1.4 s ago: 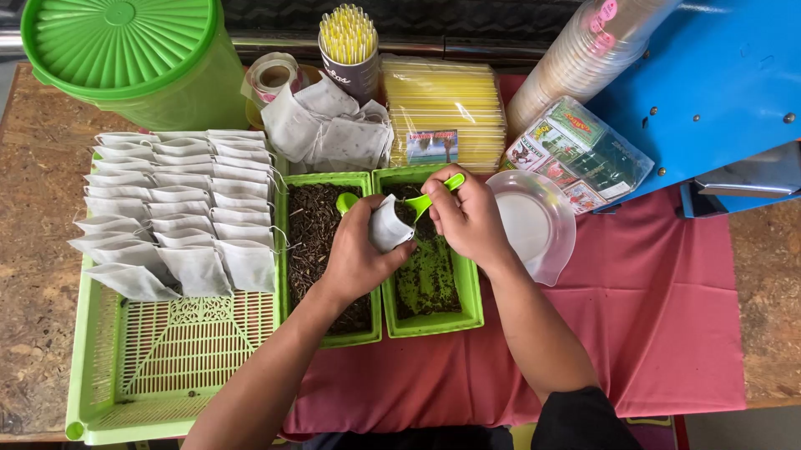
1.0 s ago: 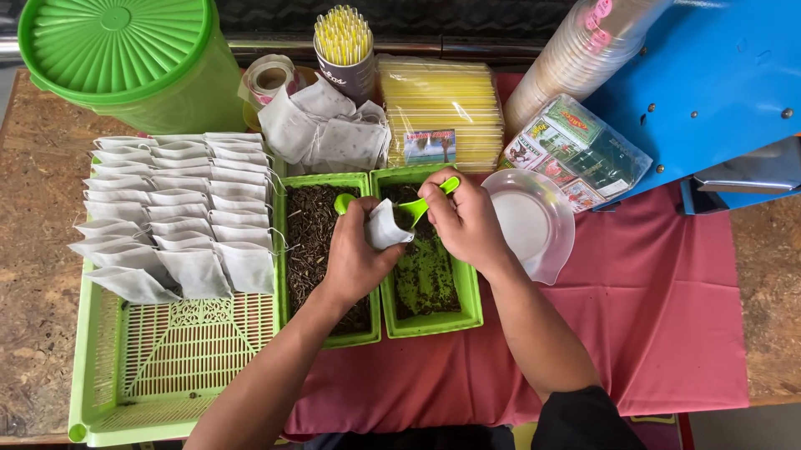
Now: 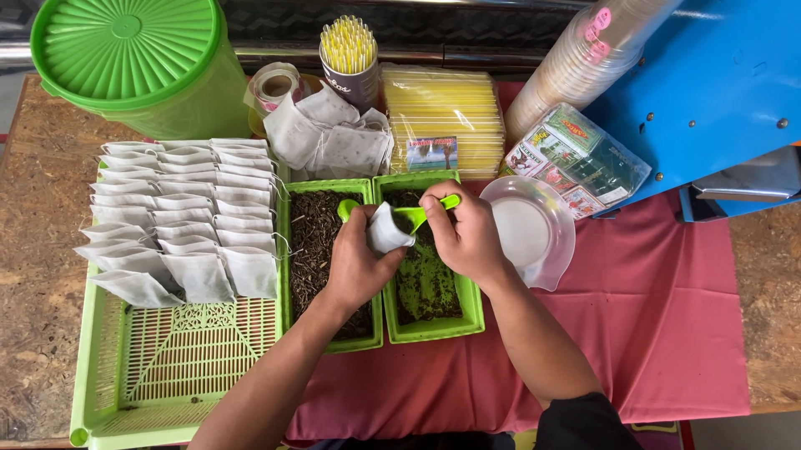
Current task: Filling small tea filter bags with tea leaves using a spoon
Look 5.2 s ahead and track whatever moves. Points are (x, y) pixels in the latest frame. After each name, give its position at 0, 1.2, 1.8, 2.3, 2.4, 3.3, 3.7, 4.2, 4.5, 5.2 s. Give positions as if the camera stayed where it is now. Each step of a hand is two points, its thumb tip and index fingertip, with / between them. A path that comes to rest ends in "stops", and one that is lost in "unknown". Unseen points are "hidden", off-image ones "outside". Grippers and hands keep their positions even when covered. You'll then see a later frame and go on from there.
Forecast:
green plastic spoon: (422, 214) (422, 215) (406, 226) (396, 238) (397, 234) (428, 239) (411, 257) (419, 260) (420, 230) (426, 256)
left hand: (402, 250)/(380, 214) (403, 251)/(382, 217) (404, 249)/(389, 217) (395, 240)/(384, 221) (389, 244)/(379, 219) stops
right hand: (431, 194)/(423, 201) (430, 196)/(424, 206) (412, 226)/(403, 232) (398, 231)/(392, 234) (404, 230)/(395, 232) (435, 236)/(430, 232) (418, 256)/(412, 250) (408, 251)/(415, 256) (418, 219)/(422, 231) (422, 242)/(421, 245)

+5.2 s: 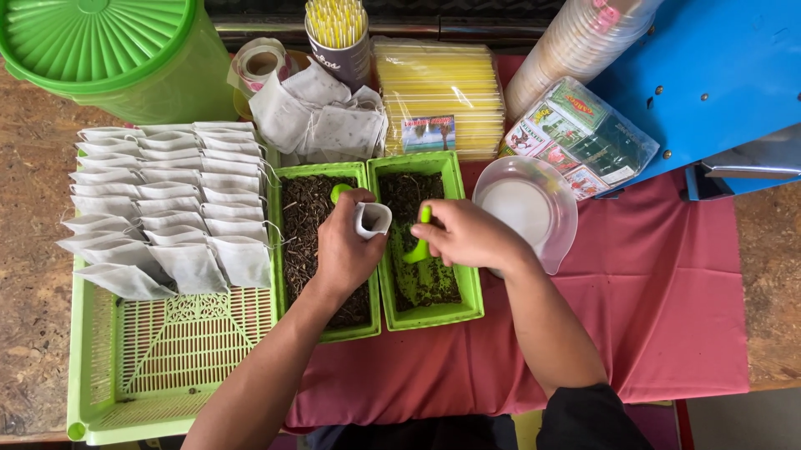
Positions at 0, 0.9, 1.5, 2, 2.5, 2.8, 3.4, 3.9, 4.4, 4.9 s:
green plastic spoon: (422, 243) (433, 197) (429, 195) (437, 204) (413, 195) (413, 197) (415, 197) (412, 197) stops
left hand: (379, 230)/(371, 198) (384, 231)/(380, 205) stops
right hand: (417, 228)/(416, 231) (437, 194)/(436, 198) (436, 197)/(430, 191) (437, 213)/(439, 206) (412, 195)/(419, 193) (415, 203)/(418, 200) (416, 201)/(416, 195) (414, 201)/(412, 198) (416, 202)/(413, 199) (416, 210)/(414, 207)

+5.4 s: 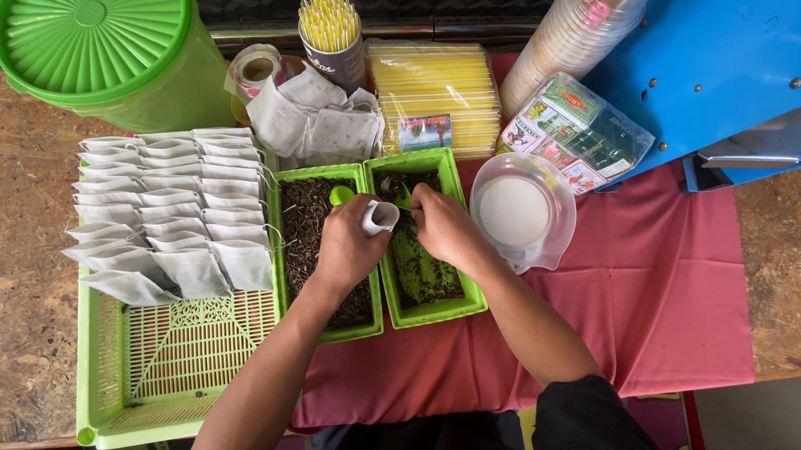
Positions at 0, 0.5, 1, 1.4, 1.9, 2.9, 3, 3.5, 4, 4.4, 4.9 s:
white tea filter bag: (379, 217) (380, 218) (363, 206) (359, 204) (363, 204) (366, 206) (364, 205) (363, 206) (358, 205) (372, 211) (373, 218)
green plastic spoon: (404, 200) (416, 201) (431, 212) (422, 222) (423, 219) (424, 221) (423, 220) (429, 188) (450, 179) (451, 178) (436, 186)
left hand: (384, 229)/(382, 205) (384, 229)/(382, 205) (381, 211)/(375, 205) (378, 208)/(373, 203) (383, 209)/(376, 204) (378, 218)/(376, 209) (377, 219)/(374, 209) (381, 213)/(375, 207) (380, 213)/(362, 185) (380, 229)/(373, 195) (383, 233)/(376, 203)
right hand: (417, 213)/(413, 212) (432, 214)/(426, 212) (449, 221)/(447, 213) (439, 230)/(433, 223) (439, 223)/(433, 216) (443, 219)/(433, 215) (442, 217)/(433, 214) (441, 179)/(434, 174) (469, 156)/(460, 161) (470, 156)/(463, 160) (452, 164)/(446, 169)

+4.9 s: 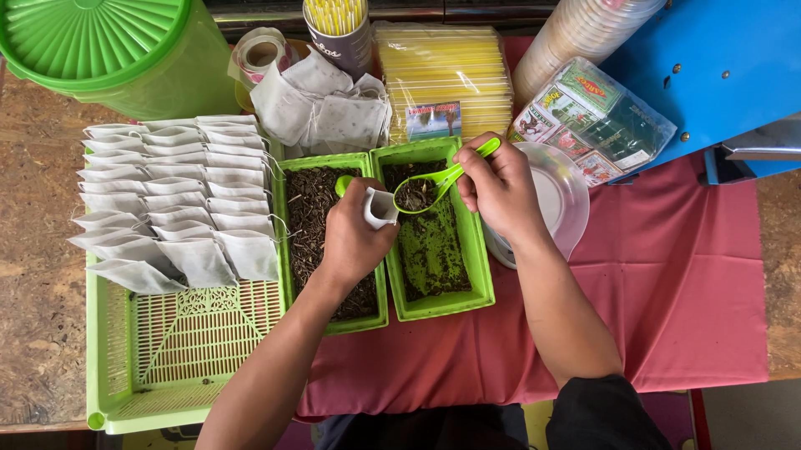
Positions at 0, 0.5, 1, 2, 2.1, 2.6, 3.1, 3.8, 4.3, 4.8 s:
green plastic spoon: (446, 176) (431, 189) (422, 193) (420, 196) (421, 197) (423, 196) (423, 195) (423, 197) (447, 210) (427, 272)
left hand: (390, 225)/(383, 193) (396, 231)/(391, 190) (406, 234)/(389, 180) (400, 233)/(385, 202) (402, 232)/(386, 201) (402, 231)/(387, 199) (400, 229)/(387, 201) (399, 227)/(387, 201) (392, 222)/(383, 203) (392, 218)/(383, 204)
right hand: (463, 154)/(456, 159) (446, 168)/(439, 174) (433, 180)/(425, 183) (431, 183)/(425, 187) (434, 182)/(428, 188) (434, 183)/(428, 186) (438, 181)/(432, 184) (437, 188)/(428, 188) (456, 189)/(454, 196) (411, 260)/(424, 269)

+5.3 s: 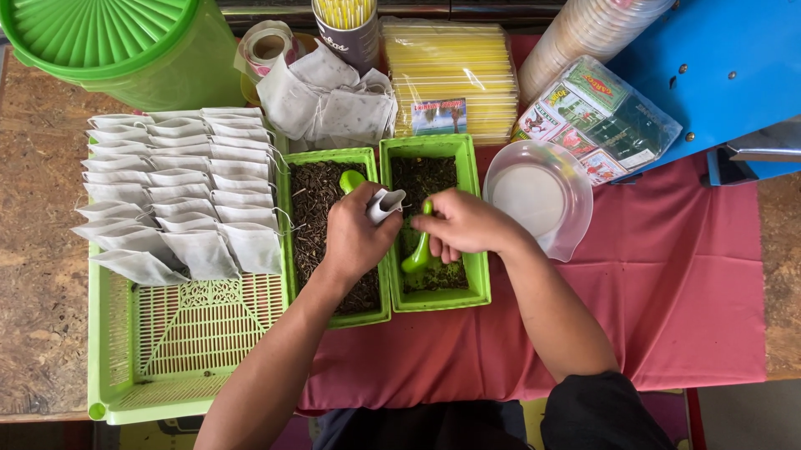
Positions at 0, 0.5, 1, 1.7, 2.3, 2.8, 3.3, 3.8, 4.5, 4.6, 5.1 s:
green plastic spoon: (423, 244) (428, 240) (424, 203) (442, 212) (431, 182) (439, 170) (463, 161) (466, 161) (468, 163) (462, 167) (427, 190)
right hand: (416, 224)/(421, 239) (422, 221)/(427, 236) (427, 189)/(426, 201) (445, 197)/(447, 200) (438, 179)/(436, 175) (458, 163)/(452, 156) (482, 153)/(476, 150) (487, 154)/(481, 151) (491, 155)/(483, 150) (491, 153)/(481, 150) (449, 181)/(439, 179)

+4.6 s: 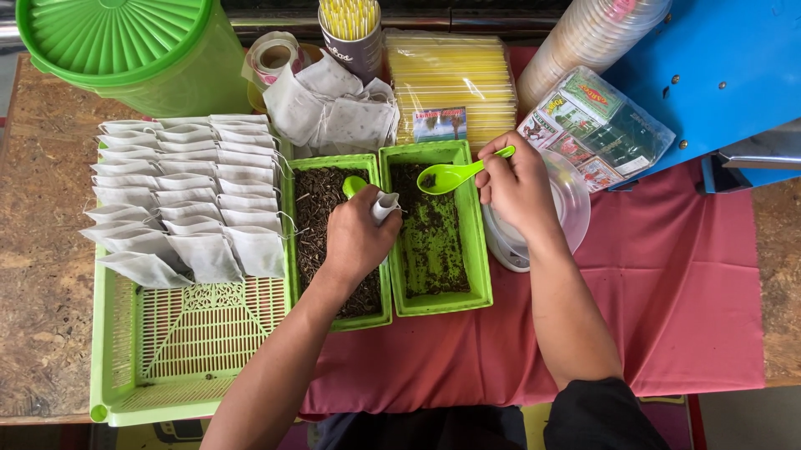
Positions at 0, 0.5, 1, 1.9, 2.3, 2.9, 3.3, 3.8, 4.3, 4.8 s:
white tea filter bag: (384, 206) (391, 215) (389, 209) (390, 213) (413, 211) (414, 205) (418, 201) (419, 204) (420, 211) (437, 203)
green plastic spoon: (464, 171) (431, 192) (458, 168) (440, 169) stops
left hand: (394, 214)/(384, 207) (405, 227)/(390, 199) (400, 226)/(388, 200) (409, 224)/(400, 199) (430, 247)/(423, 205) (426, 232)/(415, 212) (425, 220)/(421, 208) (408, 210)/(409, 208) (407, 207)/(409, 205) (439, 231)/(431, 221)
right hand: (491, 160)/(482, 157) (451, 186)/(442, 184) (473, 166)/(468, 158) (408, 217)/(405, 218) (432, 207)/(425, 207) (434, 200)/(435, 196) (436, 195)/(434, 191) (425, 199)/(424, 197) (425, 202)/(421, 202) (459, 183)/(453, 172)

